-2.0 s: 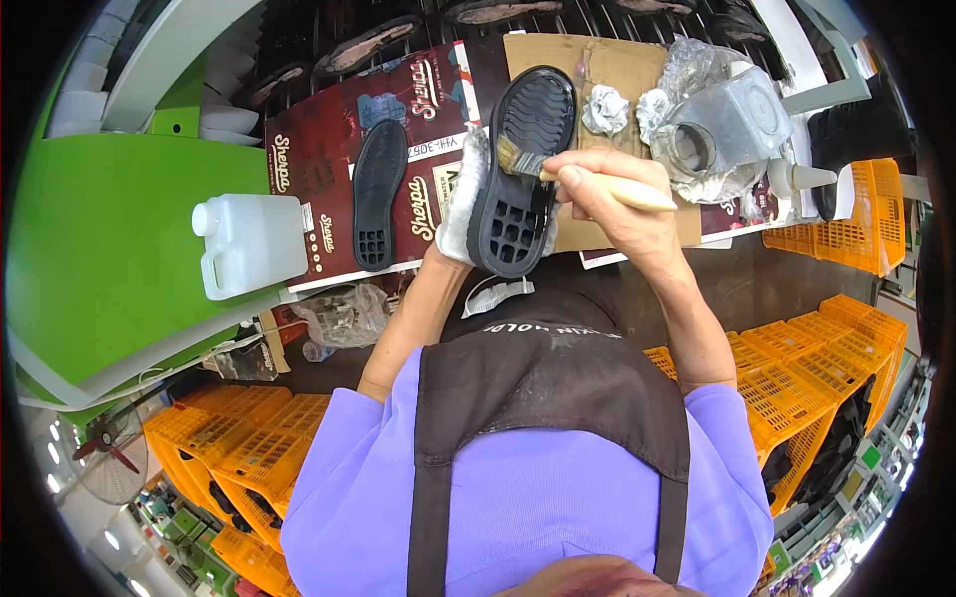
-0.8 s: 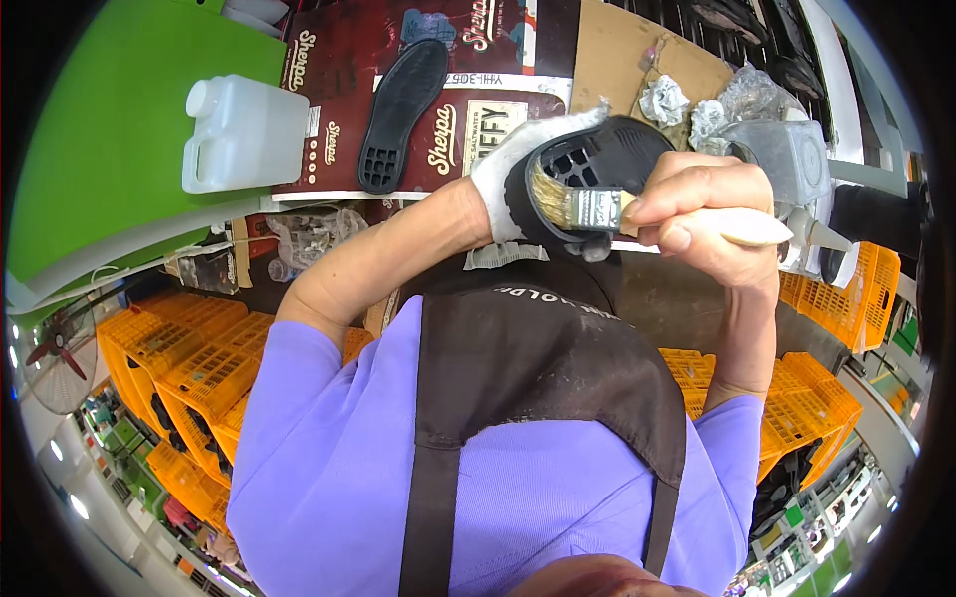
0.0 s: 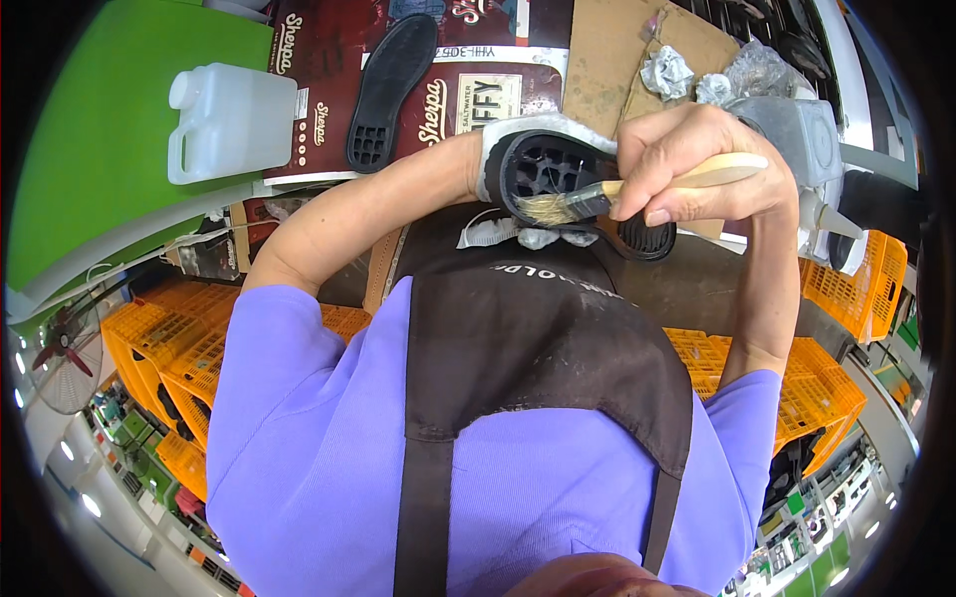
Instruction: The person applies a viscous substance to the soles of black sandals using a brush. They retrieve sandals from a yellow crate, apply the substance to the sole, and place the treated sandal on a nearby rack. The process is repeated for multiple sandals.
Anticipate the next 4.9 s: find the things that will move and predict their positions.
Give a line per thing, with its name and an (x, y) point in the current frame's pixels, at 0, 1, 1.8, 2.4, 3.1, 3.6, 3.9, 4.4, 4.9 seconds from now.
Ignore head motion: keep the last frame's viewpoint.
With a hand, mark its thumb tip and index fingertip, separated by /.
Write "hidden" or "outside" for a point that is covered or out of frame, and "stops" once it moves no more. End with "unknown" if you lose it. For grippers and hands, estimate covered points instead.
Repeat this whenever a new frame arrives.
black shoe sole: (580, 188) (583, 155) (598, 158) (575, 118) (564, 135) (563, 127) (556, 103) (564, 123) (577, 138)
wooden-handled brush: (639, 190) (683, 182) (716, 144) (726, 156) (692, 130) (697, 122) (592, 238) (673, 122) (709, 112)
left hand: (582, 164)/(607, 178) (548, 74)/(615, 129) (594, 147)/(612, 138) (546, 94)/(595, 122) (524, 86)/(588, 113) (532, 89)/(589, 108) (518, 71)/(578, 94) (523, 81)/(585, 99) (537, 93)/(598, 128)
right hand: (657, 226)/(626, 214) (675, 209)/(672, 187) (702, 133)/(707, 116) (708, 136)/(696, 136) (680, 132)/(679, 109) (686, 122)/(685, 102) (580, 244)/(571, 223) (672, 107)/(648, 98) (706, 95)/(699, 88)

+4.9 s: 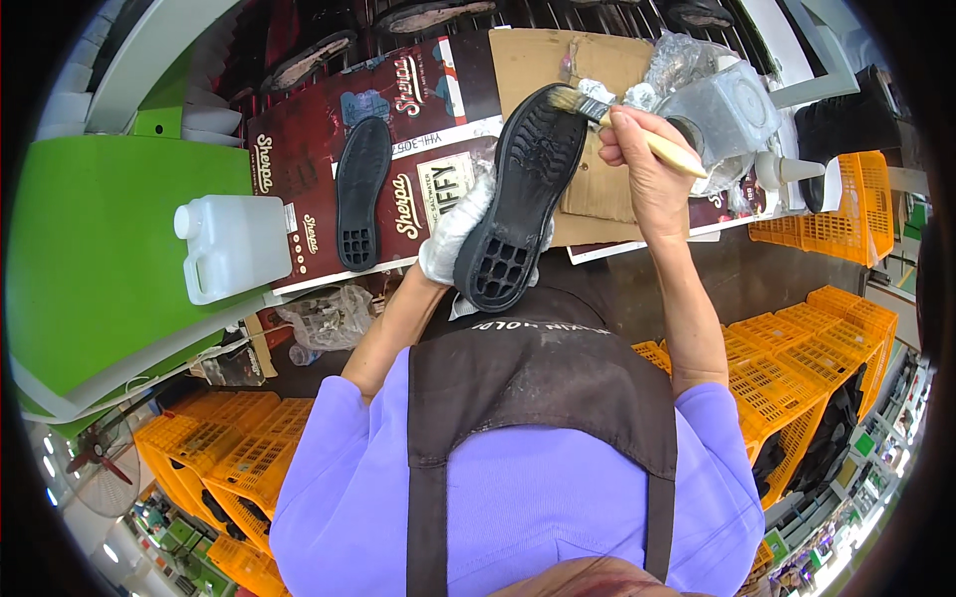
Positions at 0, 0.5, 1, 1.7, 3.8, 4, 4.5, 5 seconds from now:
black shoe sole: (521, 199) (509, 196) (534, 200) (492, 168) hidden hidden hidden hidden
black shoe sole: (360, 193) (360, 193) (360, 193) (360, 193) (360, 193) (360, 193) (360, 193) (331, 155)
wooden-handled brush: (627, 130) (589, 221) (623, 160) (567, 252) (736, 189) (717, 201) (710, 193) (703, 155)
left hand: (476, 171)/(538, 182) (466, 157)/(526, 169) (514, 200)/(533, 175) (450, 158)/(509, 159) unknown
right hand: (619, 117)/(613, 111) (588, 237)/(571, 221) (599, 149)/(599, 149) (553, 266)/(542, 251) (754, 183)/(739, 177) (727, 193)/(714, 184) (715, 189)/(705, 178) (695, 147)/(697, 147)

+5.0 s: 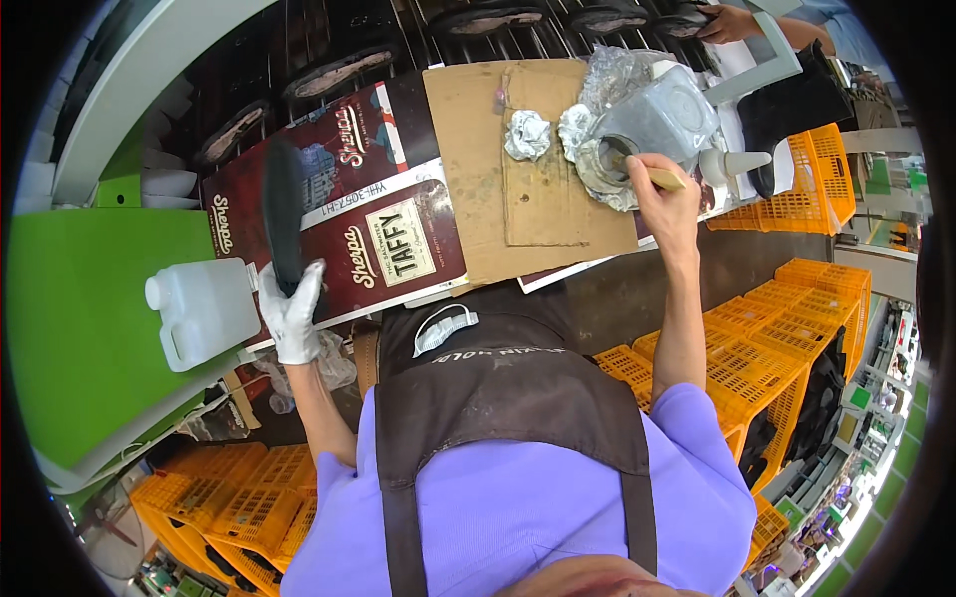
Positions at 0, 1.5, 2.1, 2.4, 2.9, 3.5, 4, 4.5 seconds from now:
black shoe sole: (282, 221) (432, 164) (456, 187) (467, 197) (463, 204) (466, 208) (481, 209) (492, 208)
wooden-handled brush: (642, 169) (685, 203) (611, 222) (596, 217) (560, 230) (528, 246) (516, 256) (517, 263)
left hand: (313, 263)/(294, 255) (480, 189)/(452, 120) (533, 214)/(506, 134) (533, 223)/(509, 142) (515, 228)/(487, 148) (501, 220)/(481, 145) (524, 234)/(525, 177) (519, 239)/(525, 223)
right hand: (633, 162)/(636, 161) (687, 193)/(679, 188) (593, 246)/(608, 197) (561, 228)/(590, 188) (519, 249)/(547, 202) (496, 259)/(515, 216) (482, 274)/(500, 229) (488, 285)/(501, 231)

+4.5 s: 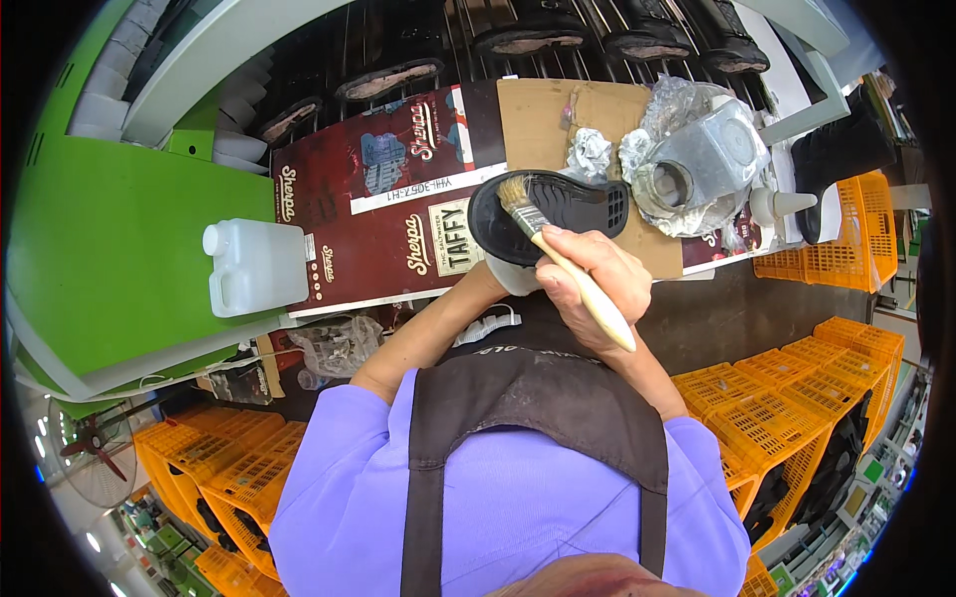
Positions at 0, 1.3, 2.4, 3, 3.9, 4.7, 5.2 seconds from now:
black shoe sole: (548, 212) (553, 238) (516, 235) (504, 220) (488, 198) (496, 246) (502, 262)
wooden-handled brush: (565, 258) (614, 204) (591, 213) (559, 238) (532, 273) (520, 287) (519, 277)
left hand: (569, 248)/(577, 235) (538, 314)/(560, 281) (476, 214)/(527, 223) (444, 183)/(518, 191) (439, 165)/(502, 162) (496, 221)/(525, 213) (501, 273)/(527, 253)
right hand: (536, 273)/(554, 228) (592, 200)/(599, 181) (575, 210)/(570, 191) (537, 240)/(539, 219) (513, 283)/(513, 261) (512, 309)/(495, 279) (533, 304)/(504, 283)

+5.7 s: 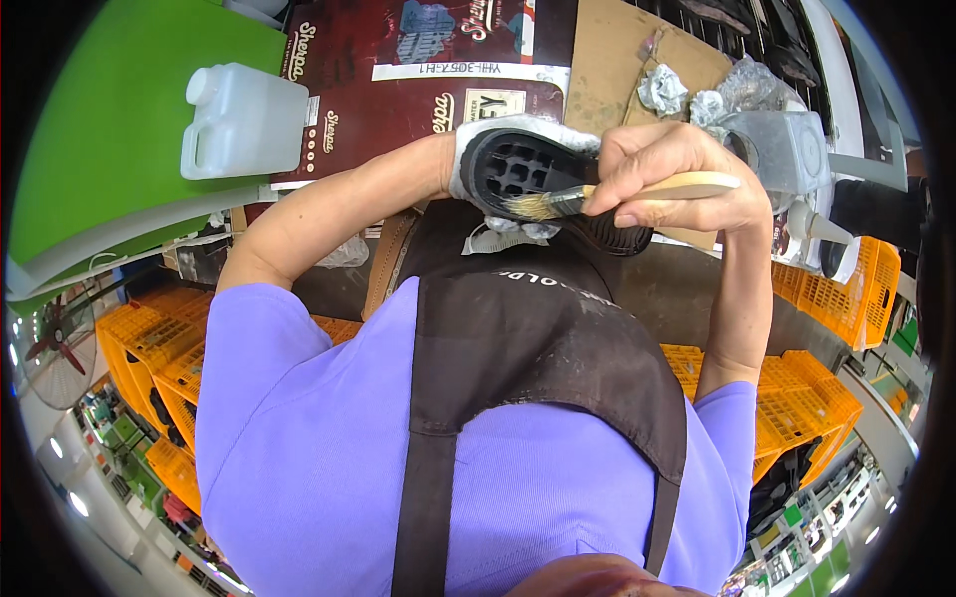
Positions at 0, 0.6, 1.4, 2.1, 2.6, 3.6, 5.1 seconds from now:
black shoe sole: (556, 185) (544, 155) (558, 124) (563, 136) (579, 167) (545, 116) (535, 113)
wooden-handled brush: (621, 193) (684, 200) (653, 186) (598, 157) (649, 121) (602, 175) (650, 89)
left hand: (549, 172)/(592, 169) (525, 92)/(563, 130) (627, 176)/(637, 104) (610, 212)/(619, 197) (557, 239)/(584, 218) (498, 100)/(552, 114) (497, 102)/(552, 122)
right hand: (626, 225)/(596, 207) (681, 221)/(663, 208) (632, 170)/(646, 149) (565, 153)/(564, 129) (629, 123)/(617, 114) (605, 194)/(587, 168) (636, 85)/(630, 62)

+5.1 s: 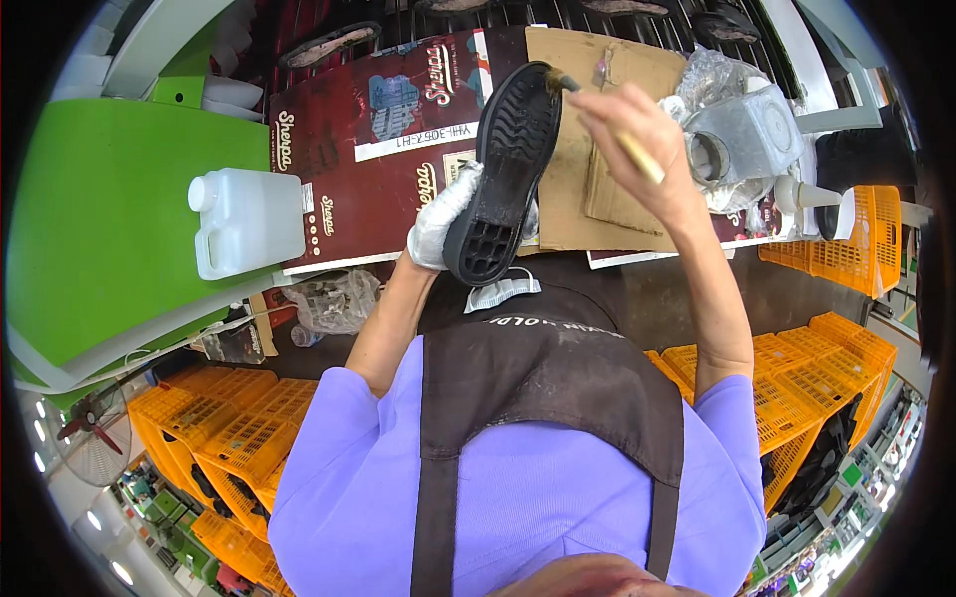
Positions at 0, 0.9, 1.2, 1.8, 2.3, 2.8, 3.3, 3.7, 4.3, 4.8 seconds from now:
black shoe sole: (503, 173) (493, 161) (503, 164) (487, 166) (491, 161) (500, 157) (517, 198) (514, 240) (513, 193) (511, 175)
wooden-handled brush: (602, 124) (528, 265) (568, 153) (524, 252) (551, 239) (564, 181) (538, 233) (538, 245) (565, 239) (577, 209)
left hand: (467, 171)/(521, 178) (446, 140)/(508, 141) (472, 160)/(521, 158) (445, 143)/(504, 135) (449, 140)/(512, 139) (447, 138)/(507, 138) (494, 162)/(535, 172) (517, 222)/(543, 222) (483, 170)/(517, 161) (472, 157)/(519, 160)
right hand: (589, 124)/(578, 103) (526, 282)/(501, 267) (552, 145)/(542, 157) (538, 269)/(508, 257) (536, 253)/(521, 243) (552, 176)/(535, 168) (524, 249)/(511, 247) (536, 267)/(519, 264) (570, 260)/(546, 253) (555, 220)/(546, 200)

